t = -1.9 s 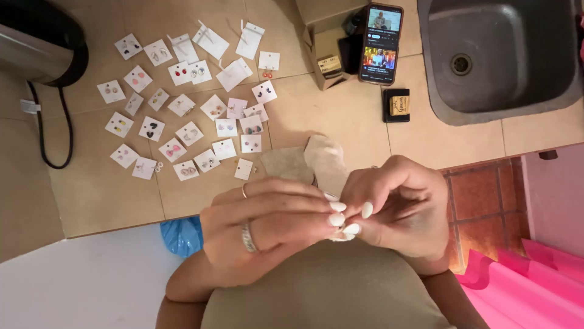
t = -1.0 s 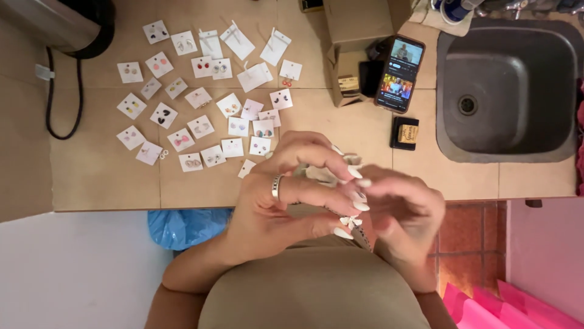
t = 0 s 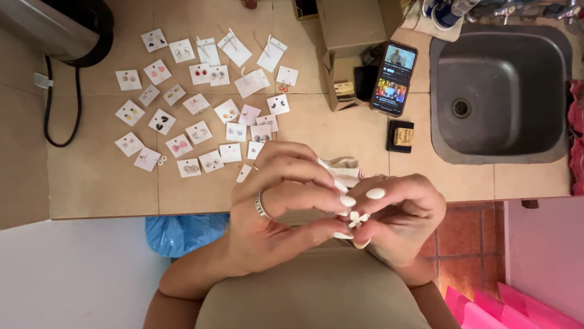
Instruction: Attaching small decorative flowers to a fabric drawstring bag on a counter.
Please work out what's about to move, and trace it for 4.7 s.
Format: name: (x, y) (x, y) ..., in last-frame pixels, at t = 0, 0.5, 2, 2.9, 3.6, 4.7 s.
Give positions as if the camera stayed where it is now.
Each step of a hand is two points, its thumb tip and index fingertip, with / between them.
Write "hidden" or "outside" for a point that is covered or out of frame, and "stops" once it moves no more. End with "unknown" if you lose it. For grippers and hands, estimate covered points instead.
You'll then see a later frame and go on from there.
cream cloth with stripes: (341, 172) (330, 181) (353, 192) (334, 193) (334, 195) (333, 201)
white flower earring: (358, 219) (408, 170) (407, 233) (376, 254) (375, 257) (378, 274)
left hand: (343, 224)/(342, 201) (303, 167)/(309, 160) (373, 278)/(390, 271) (352, 252)/(369, 237) (346, 255)/(366, 243) (354, 282)/(358, 254)
right hand: (357, 235)/(374, 199) (413, 177)/(420, 170) (411, 250)/(447, 235) (385, 267)/(418, 280) (379, 268)/(419, 284) (381, 279)/(404, 278)

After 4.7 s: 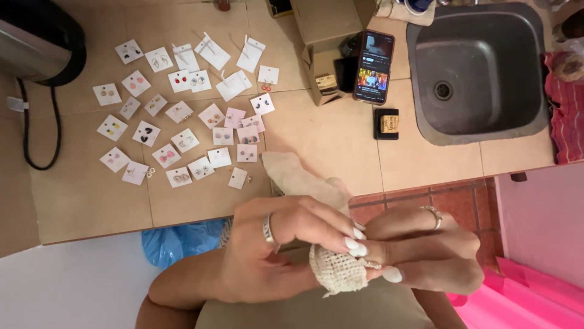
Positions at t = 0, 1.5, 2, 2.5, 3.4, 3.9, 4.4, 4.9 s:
cream cloth with stripes: (315, 196) (308, 198) (305, 199) (296, 202) (303, 220) (294, 199) (300, 213) (299, 212)
white flower earring: (370, 264) (353, 247) (367, 261) (363, 257) (350, 236) (337, 231) (353, 234) (352, 228)
left hand: (344, 275)/(345, 246) (333, 247)/(342, 236) (333, 268)/(351, 252) (329, 266)/(341, 251) (306, 225)/(332, 227) (305, 229)/(320, 219) (311, 237)/(320, 224) (312, 236)/(324, 224)
right hand: (373, 269)/(395, 265) (356, 260)/(390, 267) (372, 276)/(410, 270) (365, 269)/(400, 266) (352, 246)/(379, 237) (345, 235)/(373, 244) (359, 240)/(397, 227) (361, 233)/(395, 214)

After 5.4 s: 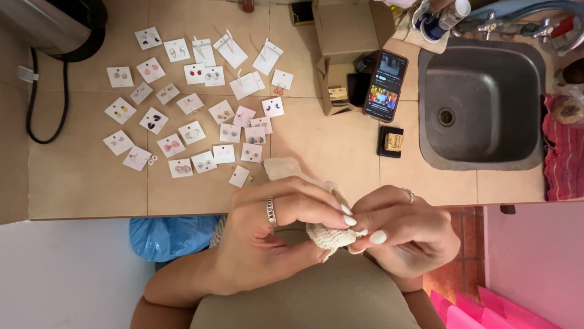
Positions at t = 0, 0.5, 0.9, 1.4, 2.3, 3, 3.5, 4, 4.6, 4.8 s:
cream cloth with stripes: (324, 215) (324, 211) (312, 192) (298, 191) (297, 187) (371, 175) (343, 179) (299, 155) stops
white flower earring: (360, 233) (363, 241) (357, 238) (347, 233) (355, 200) (447, 190) (390, 186) (306, 176) (253, 155) (247, 152)
left hand: (335, 237)/(345, 222) (337, 236)/(349, 230) (324, 235)/(347, 231) (314, 238)/(332, 226) (306, 201)/(322, 194) (371, 147)/(374, 139) (336, 167)/(361, 142) (276, 176)/(291, 170) (245, 158)/(240, 145) (230, 146)/(236, 139)
right hand: (357, 239)/(381, 238) (358, 247)/(379, 249) (358, 245)/(372, 249) (349, 240)/(374, 248) (359, 206)/(386, 187) (449, 205)/(450, 188) (402, 187)/(391, 179) (314, 178)/(312, 185) (263, 154)/(265, 166) (255, 153)/(261, 156)

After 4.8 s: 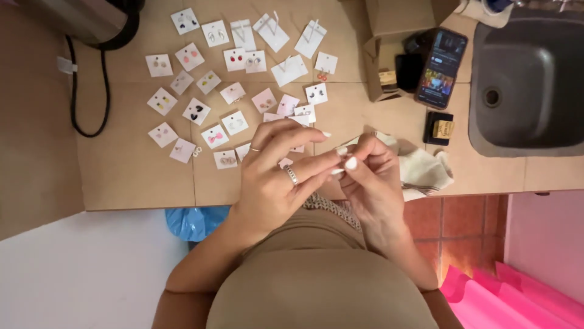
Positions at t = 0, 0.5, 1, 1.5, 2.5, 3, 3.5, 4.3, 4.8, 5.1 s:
white flower earring: (344, 163) (339, 167) (326, 157) (318, 167) (334, 161) (321, 166) (333, 195) hidden hidden hidden
small white earring card: hidden (282, 165) (288, 163) (293, 161) (321, 165) (308, 165) (313, 206) (267, 274) (268, 276) (261, 277)
left hand: (331, 158)/(340, 152) (284, 174)/(272, 169) (285, 170)/(279, 164) (282, 167)/(278, 155) (276, 160)/(279, 154) (276, 168)/(277, 165) (275, 156)/(272, 154) (283, 250)/(293, 243) (291, 248)/(294, 242) (288, 246)/(288, 244)
right hand: (348, 162)/(351, 163) (342, 161)/(342, 153) (334, 156)/(331, 142) (320, 172)/(323, 164) (336, 165)/(342, 155) (326, 165)/(326, 152) (333, 205)/(341, 195) (334, 244)/(323, 241) (327, 245)/(323, 238) (324, 239)/(320, 226)

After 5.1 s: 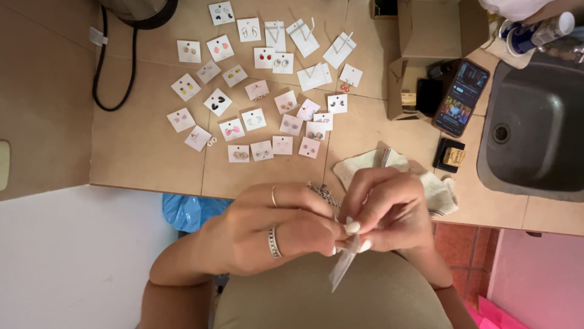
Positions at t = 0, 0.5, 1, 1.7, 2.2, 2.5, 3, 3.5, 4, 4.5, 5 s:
cream cloth with stripes: (406, 175) (406, 175) (406, 175) (406, 175) (406, 175) (406, 175) (406, 175) (406, 175) (425, 200) outside hidden
white flower earring: hidden (349, 228) (355, 227) (351, 216) (339, 188) (336, 179) (332, 169) hidden hidden hidden hidden
white flower earring: (313, 184) (313, 184) (313, 184) (313, 184) (313, 184) (313, 184) (305, 176) (296, 167) (342, 184) (418, 244) hidden
small white earring card: (344, 264) (345, 249) (352, 246) (350, 228) (350, 180) (357, 127) (342, 160) (411, 217) stops
left hand: (334, 243)/(332, 241) (329, 223)/(322, 227) (341, 226)/(340, 221) (344, 210)/(344, 209) (323, 181)/(328, 174) (306, 175)/(309, 169) (309, 182)/(308, 179) (293, 171)/(297, 168) (340, 190)/(344, 173) (400, 226)/(423, 236) (417, 262)/(414, 254)
right hand: (358, 243)/(356, 230) (359, 230)/(353, 218) (363, 231)/(363, 214) (356, 217)/(358, 206) (339, 190)/(339, 176) (333, 146)/(334, 134) (333, 172)/(335, 165) (315, 168)/(310, 155) (370, 178)/(367, 172) (484, 282)/(482, 271) (435, 270)/(420, 240)

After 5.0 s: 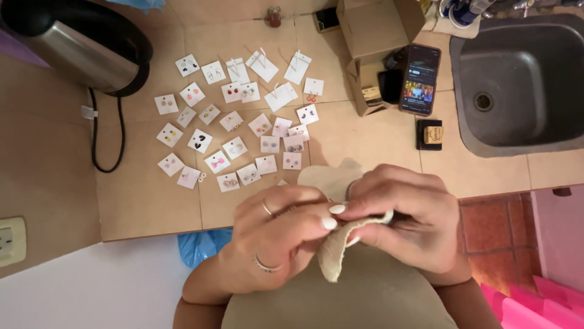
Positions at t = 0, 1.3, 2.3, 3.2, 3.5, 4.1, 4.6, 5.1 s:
cream cloth with stripes: hidden outside (576, 239) (562, 204) (555, 213) (510, 203) (526, 204) (574, 200)
white flower earring: hidden (450, 211) (442, 208) (446, 218) (447, 222) (442, 219) (437, 217) (435, 192)
left hand: (338, 229)/(326, 221) (448, 214)/(441, 197) (431, 203)/(435, 198) (456, 219)/(458, 208) (434, 215)/(443, 209) (436, 224)/(439, 208) (424, 207)/(428, 208) (423, 190)/(421, 187)
right hand: (351, 232)/(342, 211) (476, 208)/(449, 185) (470, 213)/(461, 200) (463, 220)/(468, 212) (457, 222)/(461, 213) (445, 227)/(456, 213) (444, 227)/(455, 210) (458, 219)/(462, 216)

